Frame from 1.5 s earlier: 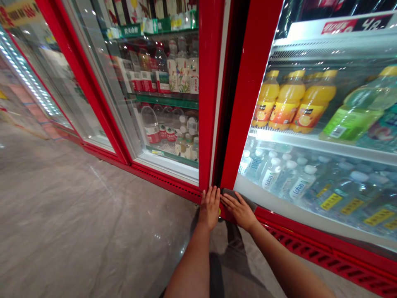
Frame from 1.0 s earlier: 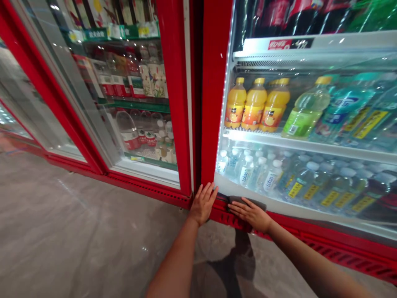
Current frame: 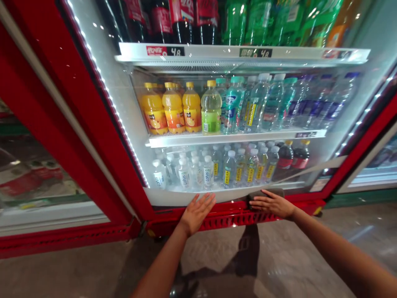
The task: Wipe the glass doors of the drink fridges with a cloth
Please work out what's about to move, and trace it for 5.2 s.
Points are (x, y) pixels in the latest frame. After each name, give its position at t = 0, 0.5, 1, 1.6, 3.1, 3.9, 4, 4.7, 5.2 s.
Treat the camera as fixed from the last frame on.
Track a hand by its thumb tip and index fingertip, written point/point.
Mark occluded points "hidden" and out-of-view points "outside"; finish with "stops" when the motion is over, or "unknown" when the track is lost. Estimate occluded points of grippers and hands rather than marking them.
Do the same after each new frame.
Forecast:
dark gray cloth: (264, 197) (244, 195) (259, 188) (293, 174) (345, 154) (288, 193) (281, 194) (247, 162) (186, 163)
left hand: (203, 212)/(216, 202) (210, 206)/(221, 194) (223, 204)/(235, 194) (240, 200)/(254, 189) (259, 194)/(271, 183) (255, 196)/(267, 184) (250, 196)/(262, 184) (188, 200)/(202, 185) (142, 203)/(145, 184)
right hand: (265, 205)/(252, 209) (244, 204)/(233, 204) (257, 199)/(246, 197) (285, 187)/(289, 172) (336, 159)/(355, 142) (288, 193)/(302, 185) (280, 193)/(295, 187) (235, 175)/(241, 153) (190, 178)/(174, 172)

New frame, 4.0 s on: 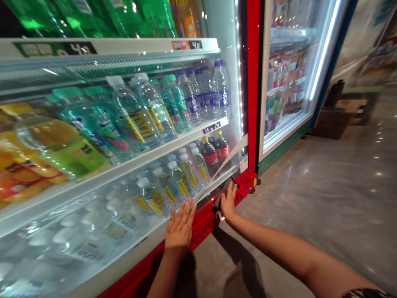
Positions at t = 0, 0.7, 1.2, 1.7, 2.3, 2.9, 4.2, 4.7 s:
dark gray cloth: (225, 195) (151, 204) (27, 276) outside hidden hidden hidden hidden
left hand: (190, 223)/(196, 205) outside/(102, 270) outside outside unknown
right hand: (224, 194)/(232, 181) (149, 224)/(135, 199) (52, 291)/outside outside unknown

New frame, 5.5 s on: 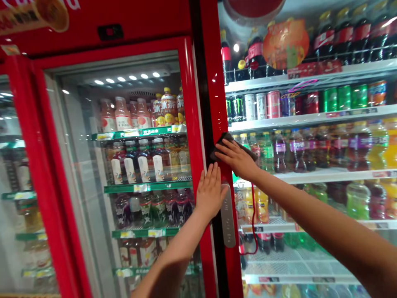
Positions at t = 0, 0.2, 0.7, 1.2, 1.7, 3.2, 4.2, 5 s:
dark gray cloth: (230, 147) (238, 167) (239, 226) (258, 221) (261, 219) hidden hidden hidden
red-framed glass door of the Coca-Cola fridge: (316, 166) (316, 166) (316, 166) (316, 166) (358, 228) hidden hidden hidden
left hand: (224, 186)/(220, 167) (225, 198)/(219, 177) (227, 227)/(225, 205) (225, 189)/(234, 201) (227, 191)/(231, 205) unknown
right hand: (226, 159)/(214, 155) (237, 177)/(222, 174) (240, 231)/(231, 217) (258, 219)/(258, 201) (261, 217)/(259, 195) unknown

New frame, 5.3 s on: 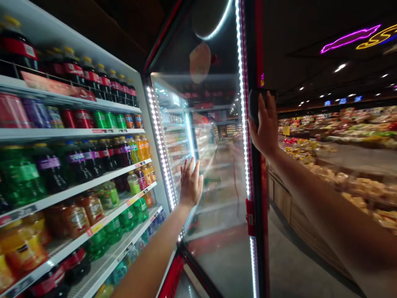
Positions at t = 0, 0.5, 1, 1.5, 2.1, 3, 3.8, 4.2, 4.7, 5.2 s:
dark gray cloth: (261, 104) (265, 107) (263, 116) (247, 100) (235, 100) (240, 97) (228, 108) (226, 100) (222, 101) (235, 98)
red-framed glass door of the Coca-Cola fridge: (208, 161) (215, 153) (205, 139) (201, 126) (199, 133) stops
left hand: (200, 176)/(200, 161) (221, 148)/(223, 136) (223, 136)/(226, 126) (228, 120)/(229, 111) (225, 122)/(227, 115) (218, 124)/(219, 116) (218, 124)/(219, 117) (217, 125)/(217, 118) (200, 128)/(200, 121) (197, 129)/(197, 122)
right hand: (249, 120)/(258, 95) (261, 120)/(259, 105) (259, 119)/(258, 109) (245, 108)/(243, 100) (229, 105)/(230, 98) (236, 100)/(236, 94) (226, 114)/(224, 109) (221, 105)/(221, 97) (217, 104)/(218, 97) (229, 99)/(233, 92)

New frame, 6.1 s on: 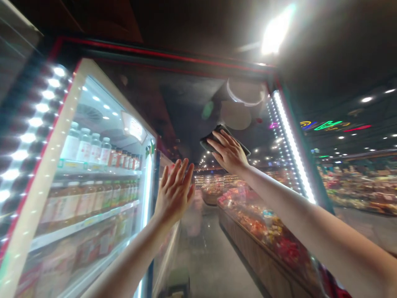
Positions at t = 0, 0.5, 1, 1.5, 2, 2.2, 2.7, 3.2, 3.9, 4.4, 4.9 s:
dark gray cloth: (222, 141) (210, 132) (235, 144) (192, 154) (181, 132) (167, 156) (177, 132) (183, 145) (161, 156) (112, 151) (124, 133)
left hand: (192, 185)/(195, 163) (190, 187)/(191, 167) (168, 196)/(171, 176) (143, 197)/(147, 176) (142, 198)/(145, 177) (140, 202)/(135, 179) (110, 216)/(103, 192) (109, 220)/(102, 195) (108, 221)/(105, 195) (102, 224)/(102, 197) (76, 260)/(72, 230)
right hand: (215, 152)/(208, 140) (200, 134)/(200, 123) (225, 147)/(229, 135) (185, 162)/(180, 148) (169, 137)/(171, 123) (159, 168)/(154, 152) (163, 134)/(167, 121) (169, 148)/(172, 133) (149, 168)/(145, 155) (94, 164)/(91, 149) (105, 136)/(112, 123)

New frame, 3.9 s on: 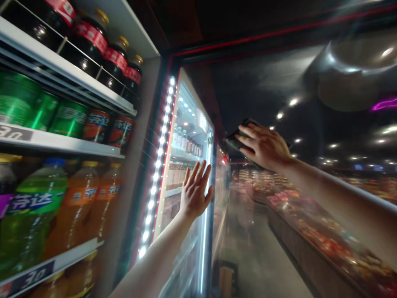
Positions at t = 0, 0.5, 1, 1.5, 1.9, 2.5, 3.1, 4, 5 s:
dark gray cloth: (249, 137) (208, 132) (213, 116) (207, 125) (180, 130) (178, 133) (181, 140) (205, 147) (252, 129)
left hand: (210, 185)/(210, 164) (207, 186)/(208, 166) (194, 205)/(194, 185) (194, 206)/(193, 185) (193, 208)/(193, 187) (195, 209)/(195, 186) (196, 205)/(195, 185) (196, 204)/(195, 184) (221, 186)/(217, 166)
right hand: (239, 147)/(233, 135) (198, 141)/(194, 130) (201, 120)/(204, 108) (197, 128)/(197, 118) (167, 140)/(165, 128) (164, 142)/(165, 129) (168, 148)/(167, 136) (199, 159)/(192, 147) (238, 133)/(241, 118)

